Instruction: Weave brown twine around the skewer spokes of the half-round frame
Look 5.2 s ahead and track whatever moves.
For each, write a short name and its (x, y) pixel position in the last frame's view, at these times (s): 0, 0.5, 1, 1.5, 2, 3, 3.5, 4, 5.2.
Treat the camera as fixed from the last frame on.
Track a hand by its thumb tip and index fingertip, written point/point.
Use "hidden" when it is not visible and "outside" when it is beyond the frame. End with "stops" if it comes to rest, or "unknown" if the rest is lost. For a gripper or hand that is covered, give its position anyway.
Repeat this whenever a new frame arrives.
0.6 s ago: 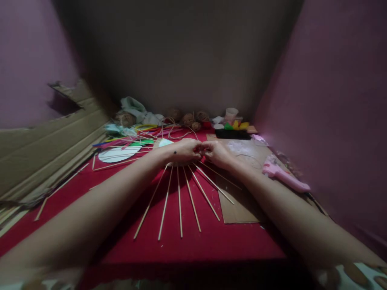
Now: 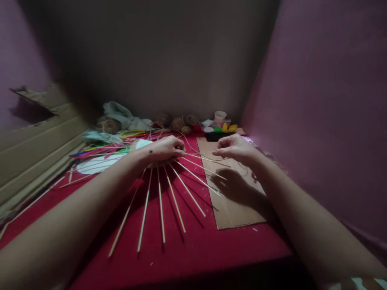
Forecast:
half-round frame with skewer spokes: (148, 148) (149, 144) (148, 152) (143, 147) (143, 144) (149, 158) (151, 160) (164, 162) (163, 149)
brown twine strand: (198, 153) (205, 156) (204, 153) (203, 160) (198, 162) (187, 137) (203, 144) (186, 144) (165, 148)
left hand: (188, 155)/(180, 157) (185, 152)/(179, 154) (184, 160)/(186, 162) (179, 150)/(183, 151) (178, 147)/(185, 148) (174, 156)/(174, 164) (171, 155)/(173, 163) (155, 156)/(158, 165) (127, 161)/(133, 169)
right hand: (214, 153)/(219, 155) (233, 167)/(237, 169) (216, 130)/(221, 134) (228, 167)/(226, 170) (223, 185)/(217, 188) (202, 124)/(201, 126) (182, 167)/(183, 171) (185, 169)/(181, 170) (177, 163)/(174, 159)

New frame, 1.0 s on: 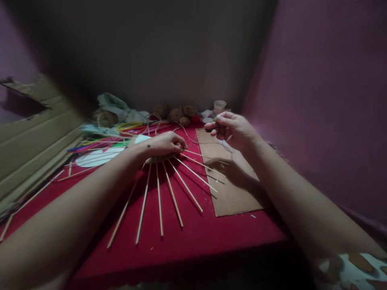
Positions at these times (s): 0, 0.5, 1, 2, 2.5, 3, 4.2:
half-round frame with skewer spokes: (145, 144) (140, 139) (140, 135) (147, 150) (149, 151) (162, 153) (160, 140)
brown twine strand: (203, 143) (202, 151) (196, 153) (185, 128) (202, 135) (184, 135) (162, 139)
left hand: (182, 151)/(185, 153) (177, 142)/(182, 142) (175, 138)/(183, 139) (172, 147)/(172, 156) (169, 146)/(171, 155) (152, 147)/(156, 156) (122, 152)/(129, 160)
right hand: (214, 119)/(220, 123) (227, 157)/(225, 160) (222, 175)/(216, 178) (200, 114)/(199, 116) (181, 159)/(182, 162) (184, 160)/(180, 161) (174, 154)/(172, 150)

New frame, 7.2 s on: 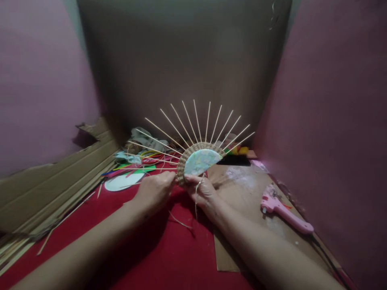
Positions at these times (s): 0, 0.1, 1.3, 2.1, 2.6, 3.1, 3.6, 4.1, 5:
half-round frame with skewer spokes: (201, 159) (201, 160) (198, 166) (198, 166) (199, 166) (196, 166) (198, 166) (199, 166) (201, 166)
brown twine strand: (184, 224) (184, 223) (178, 217) (176, 215) (178, 214) (173, 214) (175, 213) (177, 213) (191, 221)
left hand: (176, 181)/(171, 185) (175, 181)/(172, 185) (165, 177)/(164, 179) (164, 175)/(163, 175) (164, 174)/(163, 174) (162, 173)/(162, 173) (163, 174)/(162, 174) (165, 175)/(164, 175) (178, 180)/(177, 183)
right hand: (184, 177)/(188, 171) (184, 178)/(188, 172) (184, 175)/(181, 175) (183, 178)/(181, 177) (183, 178)/(182, 176) (182, 176)/(183, 176) (182, 177)/(183, 176) (184, 176)/(183, 175) (186, 172)/(186, 173)

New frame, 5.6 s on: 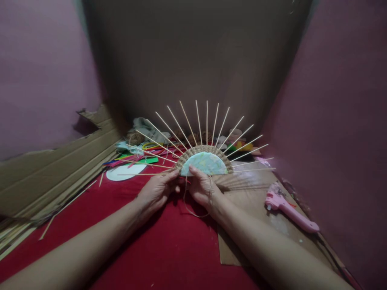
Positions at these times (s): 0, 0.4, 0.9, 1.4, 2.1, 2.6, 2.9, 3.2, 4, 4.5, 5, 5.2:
half-round frame with skewer spokes: (204, 161) (187, 148) (170, 135) (186, 151) (184, 151) (201, 159) (207, 161) stops
brown twine strand: (195, 214) (188, 202) (163, 205) (174, 202) (174, 202) (171, 205) (173, 205) (171, 205) (170, 205) (171, 205) (169, 203) (169, 200)
left hand: (180, 172)/(182, 172) (161, 158)/(159, 154) (141, 149)/(140, 145) (160, 158)/(159, 155) (157, 158)/(158, 153) (173, 168)/(176, 164) (178, 171)/(181, 168) (185, 176)/(189, 187) (170, 164)/(176, 160) (170, 163)/(176, 154) (162, 159)/(161, 162) (157, 158)/(157, 160)
right hand: (188, 167)/(187, 167) (187, 181)/(186, 166) (191, 193)/(182, 198) (214, 147)/(206, 149) (208, 149)/(201, 150) (191, 165)/(189, 162) (187, 166)/(183, 165) (192, 162)/(186, 165) (189, 170)/(184, 171) (190, 169)/(186, 171) (192, 166)/(190, 170) (193, 166)/(192, 170)

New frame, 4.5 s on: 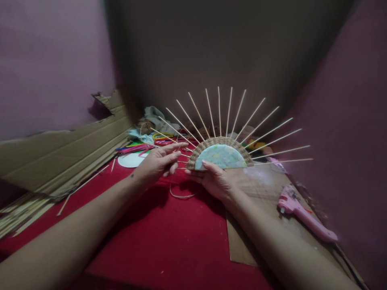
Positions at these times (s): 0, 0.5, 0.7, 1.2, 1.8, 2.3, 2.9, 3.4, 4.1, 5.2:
brown twine strand: (181, 197) (179, 194) (178, 191) (169, 173) (166, 171) (165, 171) (163, 170) (161, 170) (163, 222) (176, 230)
left hand: (182, 154)/(187, 145) (173, 149)/(172, 152) (169, 148)/(169, 150) (153, 144)/(153, 146) (154, 152)/(147, 153) (152, 150)/(146, 151) (150, 149)/(144, 152) (145, 148)/(144, 154) (191, 156)/(190, 172) (191, 172)/(190, 177)
right hand: (202, 162)/(197, 164) (204, 160)/(201, 163) (206, 159)/(203, 163) (207, 160)/(205, 162) (209, 158)/(207, 159) (209, 158)/(208, 161) (209, 157)/(207, 158) (210, 157)/(208, 158) (206, 158)/(202, 159) (205, 158)/(202, 160)

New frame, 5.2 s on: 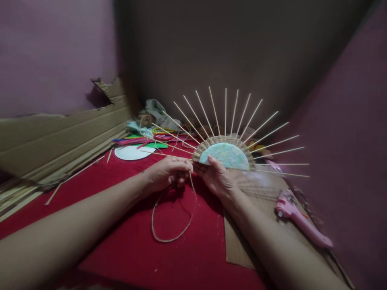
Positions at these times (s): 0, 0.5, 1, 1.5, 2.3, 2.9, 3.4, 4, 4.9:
half-round frame with skewer spokes: (224, 154) (226, 154) (224, 154) (224, 154) (222, 155) (212, 165) (212, 171) stops
brown twine strand: (172, 227) (175, 227) (175, 226) (173, 227) (169, 217) (167, 209) (169, 212) (170, 217) (172, 216)
pink hot glue gun: (300, 220) (300, 220) (300, 220) (300, 220) (300, 220) (300, 220) (297, 210) (299, 216) (309, 241)
right hand: (207, 156)/(203, 157) (209, 155)/(207, 157) (207, 156)/(204, 157) (207, 157)/(204, 159) (205, 160)/(205, 162) (200, 163)/(194, 168) (288, 216)/(286, 195) (305, 229)/(298, 209) (285, 266)/(285, 271)

